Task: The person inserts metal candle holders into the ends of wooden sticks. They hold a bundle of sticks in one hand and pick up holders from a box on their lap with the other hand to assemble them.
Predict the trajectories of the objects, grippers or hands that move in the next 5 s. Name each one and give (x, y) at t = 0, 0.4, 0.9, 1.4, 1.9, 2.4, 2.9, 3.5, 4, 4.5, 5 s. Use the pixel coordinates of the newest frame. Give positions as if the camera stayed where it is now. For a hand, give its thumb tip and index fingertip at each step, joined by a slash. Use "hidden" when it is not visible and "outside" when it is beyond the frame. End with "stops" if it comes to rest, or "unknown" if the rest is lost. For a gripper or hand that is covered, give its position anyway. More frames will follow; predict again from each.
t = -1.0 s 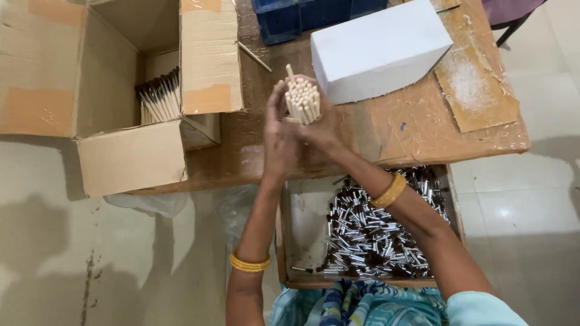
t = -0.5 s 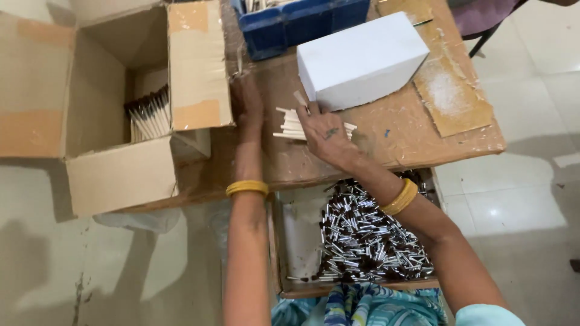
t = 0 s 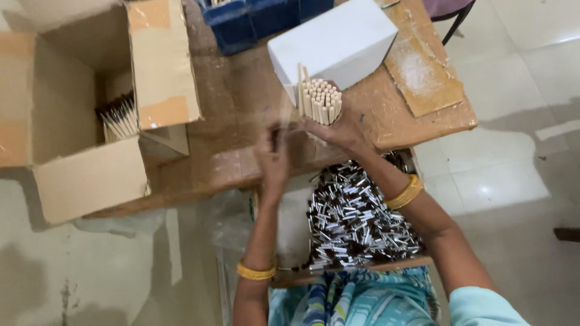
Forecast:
large bundle of wooden sticks: (321, 101) (343, 132) (336, 263) (337, 285) (379, 296) (307, 257) (330, 252) (328, 254) (318, 258) (313, 260) (319, 259)
small bunch of wooden sticks: hidden hidden hidden hidden hidden hidden hidden (350, 243) (349, 285) (353, 281) (355, 242)
left hand: (285, 130)/(286, 121) (298, 182)/(298, 171) (342, 269)/(341, 243) (347, 282)/(341, 260) outside/(397, 298) (318, 259)/(316, 245) (341, 256)/(333, 236) (344, 257)/(334, 237) (330, 260)/(322, 244) (325, 262)/(321, 248) (335, 263)/(328, 245)
right hand: (303, 126)/(305, 98) (322, 147)/(328, 129) (344, 285)/(328, 276) (357, 256)/(340, 258) (326, 265)/(318, 271) (365, 243)/(350, 236) (345, 248)/(344, 236) (349, 243)/(347, 241) (353, 274)/(329, 270) (344, 267)/(336, 263) (342, 241)/(339, 242)

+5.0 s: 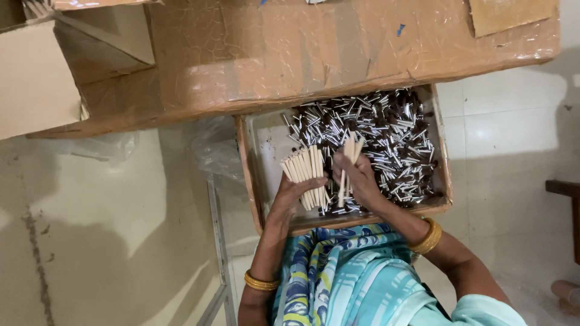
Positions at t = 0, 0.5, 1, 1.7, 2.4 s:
small bunch of wooden sticks: (349, 163) (347, 169) (346, 175) (349, 198) (348, 199)
right hand: (335, 160)/(331, 161) (343, 176)/(336, 168) (332, 179)/(337, 176) (339, 201)/(326, 193) (335, 205)/(325, 196)

